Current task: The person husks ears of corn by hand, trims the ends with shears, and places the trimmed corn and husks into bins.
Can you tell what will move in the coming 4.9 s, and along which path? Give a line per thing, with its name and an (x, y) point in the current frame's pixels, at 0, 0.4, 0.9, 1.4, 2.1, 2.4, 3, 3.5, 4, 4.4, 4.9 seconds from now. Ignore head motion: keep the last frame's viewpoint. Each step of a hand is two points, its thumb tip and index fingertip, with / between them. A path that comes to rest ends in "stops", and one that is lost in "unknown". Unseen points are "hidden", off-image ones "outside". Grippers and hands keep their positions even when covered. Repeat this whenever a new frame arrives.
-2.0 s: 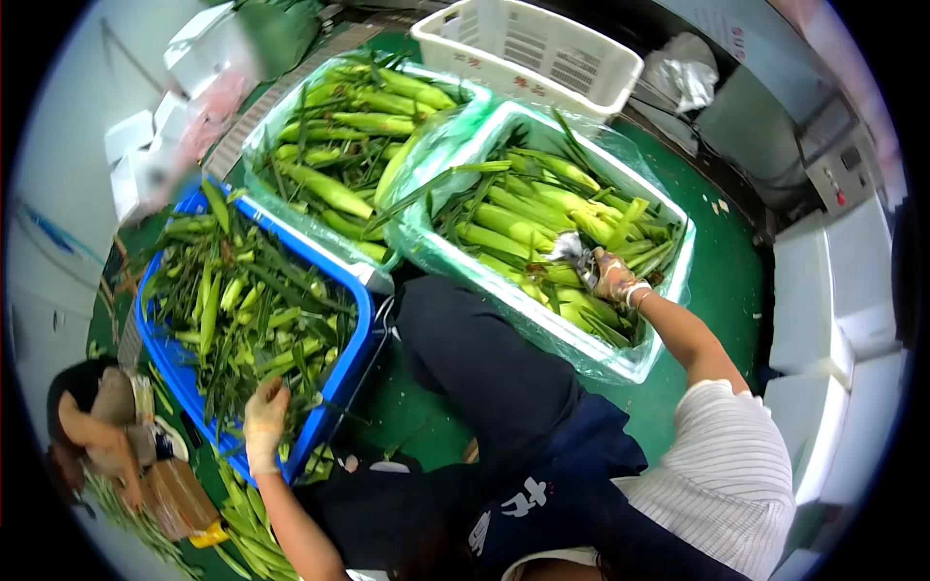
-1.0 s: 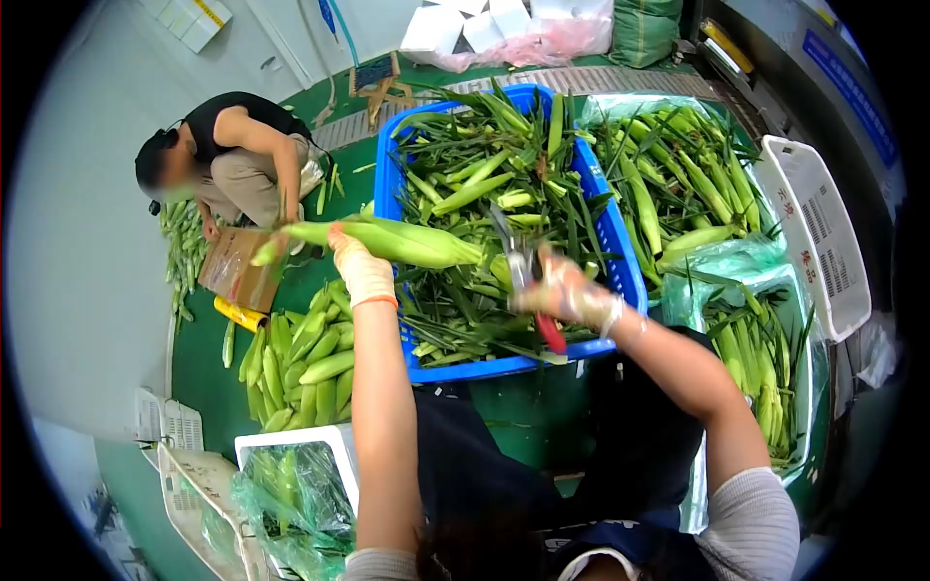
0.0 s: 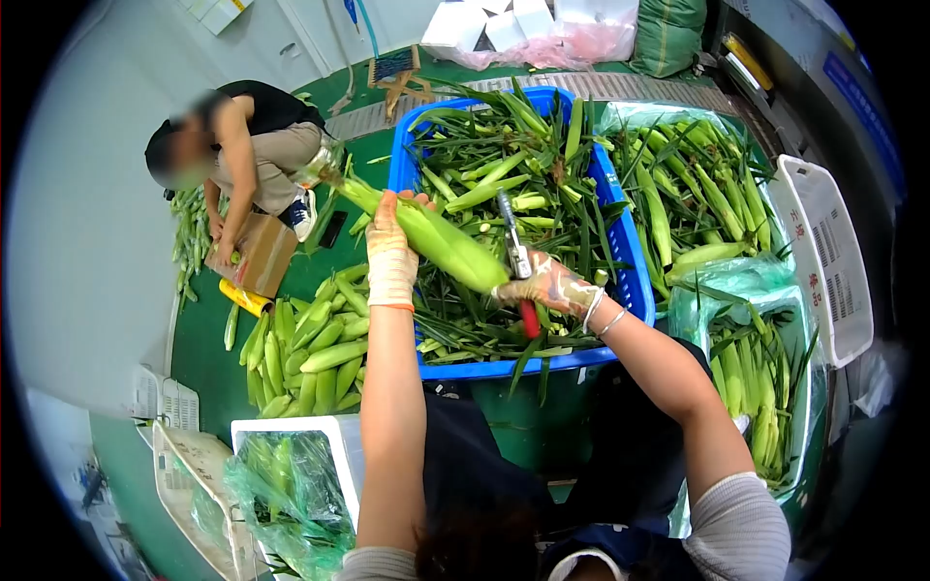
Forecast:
red-handled shears: (519, 261) (519, 272) (545, 240) (557, 222) (525, 286) (544, 279) (664, 255) (758, 393) (732, 330) (749, 332) (628, 183)
green ear of corn: (440, 243) (440, 251) (462, 250) (437, 263) (464, 235) (452, 240) (324, 280) hidden hidden hidden hidden
green ear of corn: hidden hidden hidden hidden hidden hidden hidden (745, 376) (732, 357) (748, 345) (572, 215)
left hand: (385, 192)/(405, 196) (400, 198)/(423, 200) (403, 209)/(433, 188) (398, 209)/(427, 185) (496, 247)/(482, 231) (468, 272)/(454, 244) (342, 290)/(340, 280) (313, 293)/(316, 296) (400, 275)/(400, 272) (436, 276)/(437, 267) (593, 273)/(566, 209)
right hand: (494, 289)/(501, 265) (499, 300)/(515, 265) (527, 258)/(531, 256) (549, 239)/(565, 216) (496, 316)/(529, 277) (533, 312)/(543, 265) (643, 274)/(650, 278) (750, 397)/(761, 394) (729, 348)/(741, 338) (740, 346)/(758, 335) (597, 196)/(613, 189)

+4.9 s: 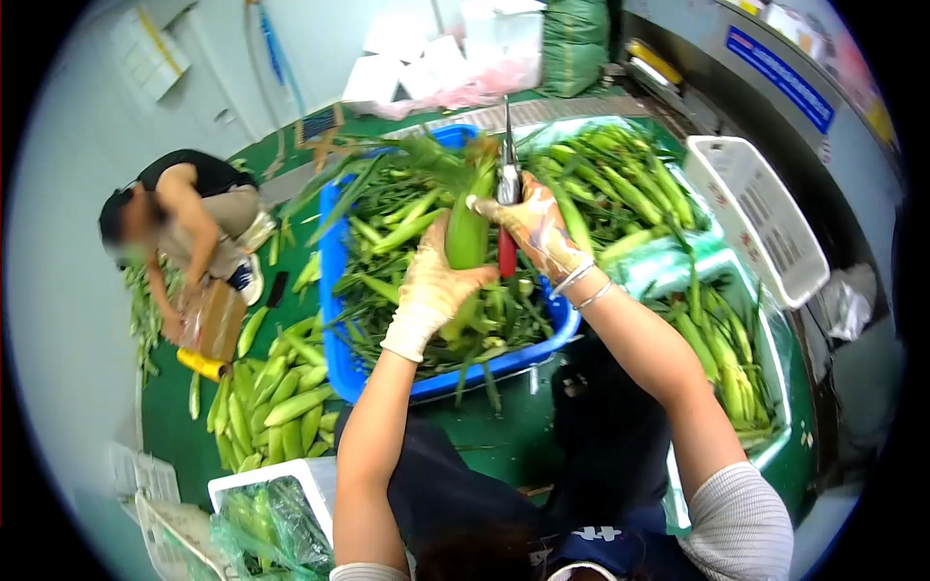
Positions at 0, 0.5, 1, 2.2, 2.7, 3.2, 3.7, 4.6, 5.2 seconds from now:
red-handled shears: (509, 186) (464, 289) (460, 297) (697, 343) (613, 225) (448, 289) (465, 262) (728, 330) (495, 235)
green ear of corn: (468, 225) (385, 304) (355, 322) hidden hidden hidden hidden hidden hidden
green ear of corn: hidden hidden hidden (702, 321) (552, 238) (363, 297) (320, 340) hidden hidden
green ear of corn: hidden hidden hidden hidden hidden hidden hidden (708, 322) (446, 262)
left hand: (495, 271)/(463, 222) (409, 300)/(383, 274) (375, 323)/(376, 299) (275, 312)/(267, 304) (484, 248)/(503, 233) (383, 287)/(379, 276) (331, 314)/(331, 312) (363, 296)/(362, 290) (371, 211)/(398, 211)
right hand: (482, 203)/(498, 195) (456, 317)/(466, 290) (453, 327)/(454, 323) (697, 358)/(708, 347) (603, 247)/(583, 251) (442, 321)/(448, 280) (450, 288)/(466, 298) (716, 345)/(732, 335) (504, 274)/(484, 267)

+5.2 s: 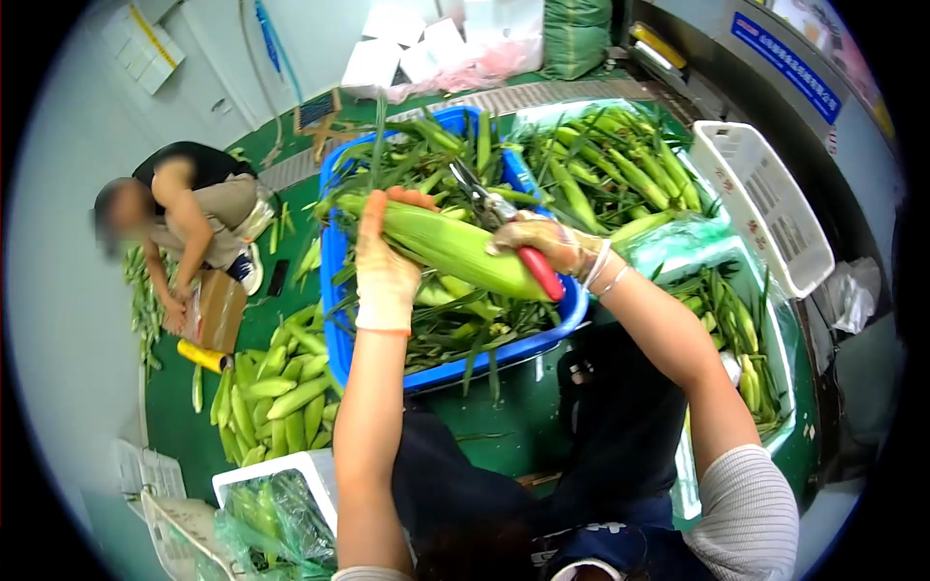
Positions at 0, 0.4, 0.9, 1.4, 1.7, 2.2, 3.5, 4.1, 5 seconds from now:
red-handled shears: (501, 218) (452, 293) (444, 286) (445, 267) (454, 285) (435, 287) (477, 281) (756, 322) (762, 277)
green ear of corn: (450, 247) (346, 254) (361, 267) (380, 269) (393, 282) (363, 280) (320, 351) hidden hidden
green ear of corn: hidden hidden hidden hidden hidden hidden hidden (740, 307) (723, 250)
left hand: (371, 195)/(399, 194) (277, 269)/(282, 262) (299, 281)/(316, 272) (307, 234)/(325, 232) (336, 239)/(334, 238) (310, 238)/(320, 235) (341, 339)/(326, 314) (268, 349)/(252, 342) (429, 289)/(430, 283)
right hand: (512, 259)/(491, 252) (444, 324)/(461, 278) (439, 307)/(450, 298) (425, 291)/(429, 282) (446, 310)/(449, 297) (407, 320)/(420, 298) (463, 303)/(475, 310) (752, 327)/(760, 320) (745, 289)/(762, 278)

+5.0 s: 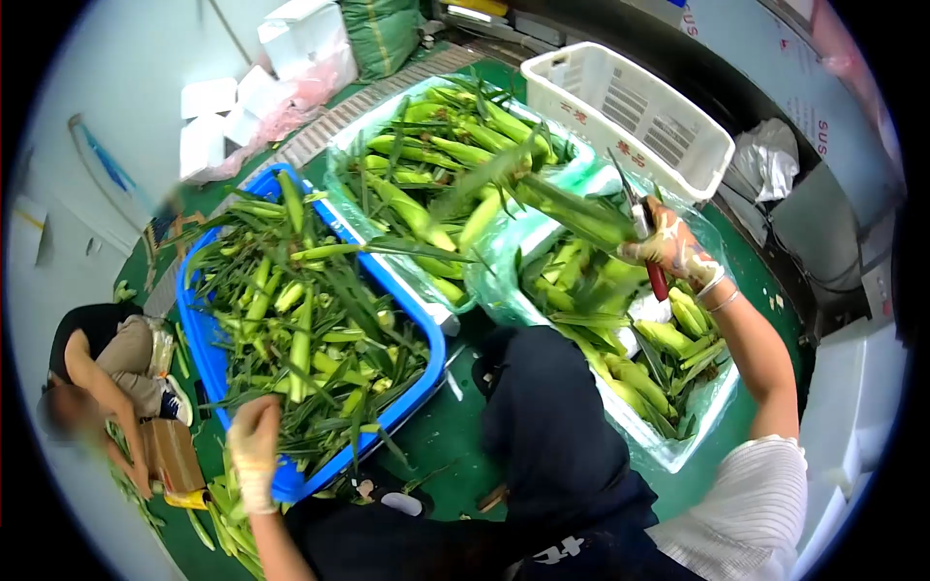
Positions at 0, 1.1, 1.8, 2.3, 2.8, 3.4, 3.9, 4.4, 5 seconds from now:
red-handled shears: (642, 225) (300, 383) (280, 382) (299, 417) (299, 390) (330, 343) (535, 268) (250, 316) (287, 411)
green ear of corn: (578, 215) (233, 371) (239, 401) (241, 424) (247, 457) (215, 491) hidden hidden hidden
green ear of corn: hidden hidden hidden hidden hidden hidden (513, 268) (230, 321) (200, 398)
left hand: (272, 410)/(272, 402) (188, 410)/(192, 401) (177, 382)/(187, 374) (241, 403)/(232, 390) (247, 441)/(257, 421) (223, 484)/(214, 479) (174, 448)/(169, 446) (306, 352)/(301, 330) (155, 417)/(171, 403)
right hand: (624, 250)/(645, 225) (297, 417)/(309, 371) (271, 420)/(275, 393) (302, 453)/(304, 426) (307, 426)/(291, 397) (319, 387)/(330, 369) (540, 285)/(545, 260) (255, 347)/(265, 290) (274, 442)/(290, 405)

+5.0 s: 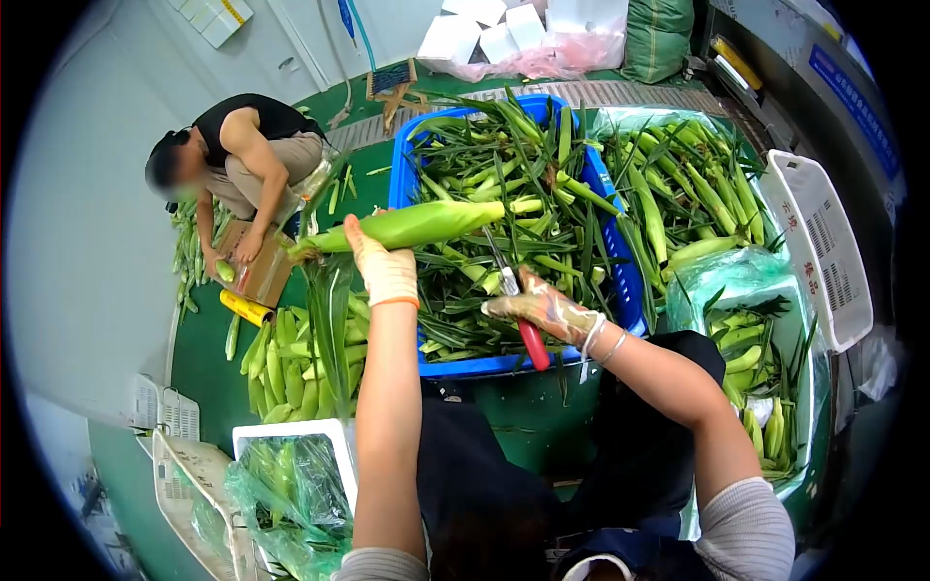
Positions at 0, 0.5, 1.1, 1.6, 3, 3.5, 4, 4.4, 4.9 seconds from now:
red-handled shears: (511, 290) (516, 294) (538, 297) (553, 225) (512, 259) (543, 286) (547, 261) (775, 284) (724, 379)
green ear of corn: (410, 228) (415, 227) (395, 229) (452, 234) (432, 264) (455, 273) (402, 300) (311, 324) hidden
left hand: (344, 213)/(368, 213) (339, 223)/(371, 215) (327, 218)/(347, 218) (367, 207)/(377, 209) (368, 196)/(374, 226) (481, 267)/(464, 246) (428, 299)/(417, 271) (312, 330)/(300, 317) (325, 263)/(320, 260)
right hand: (487, 308)/(506, 289) (496, 311)/(510, 294) (516, 306)/(535, 293) (516, 247)/(536, 226) (483, 291)/(494, 258) (526, 311)/(542, 282) (534, 287)/(549, 290) (760, 286)/(764, 293) (712, 391)/(729, 381)

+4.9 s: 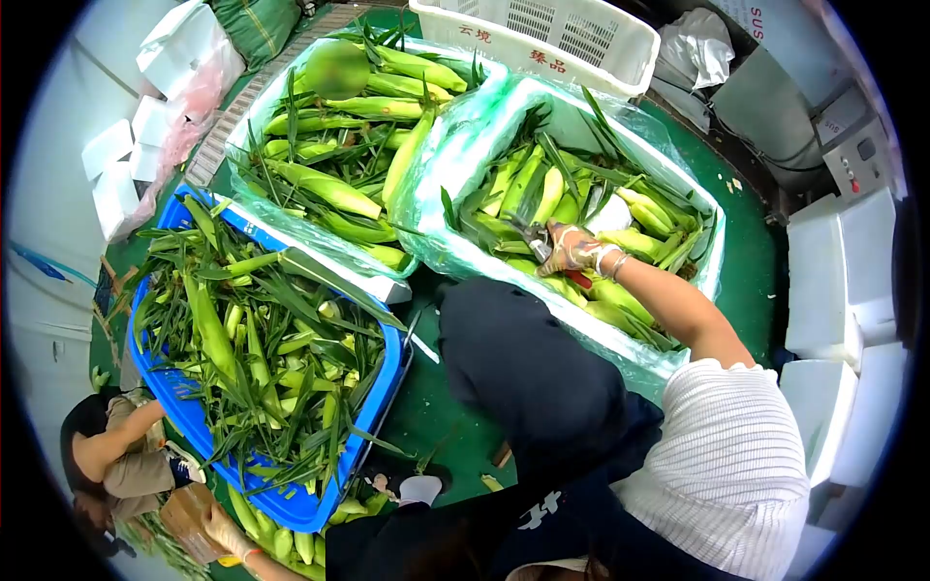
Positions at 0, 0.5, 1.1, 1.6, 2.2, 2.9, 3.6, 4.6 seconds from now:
red-handled shears: (542, 247) (619, 242) (189, 373) (295, 458) (258, 433) (259, 454) (251, 429) (241, 422)
green ear of corn: hidden (540, 189) (222, 444) (191, 475) (204, 444) (208, 454) (217, 480) (239, 504)
left hand: (209, 504)/(206, 502) (219, 473)/(216, 464) (178, 460)/(185, 443) (173, 526)/(170, 489) (175, 484)/(176, 450) (185, 455)/(200, 423) (211, 471)/(196, 456) (232, 494)/(218, 465)
right hand: (539, 273)/(550, 239) (581, 209)/(558, 167) (198, 405)/(189, 382) (309, 491)/(292, 435) (278, 453)/(268, 428) (264, 469)/(250, 448) (273, 461)/(255, 412) (257, 453)/(263, 435)

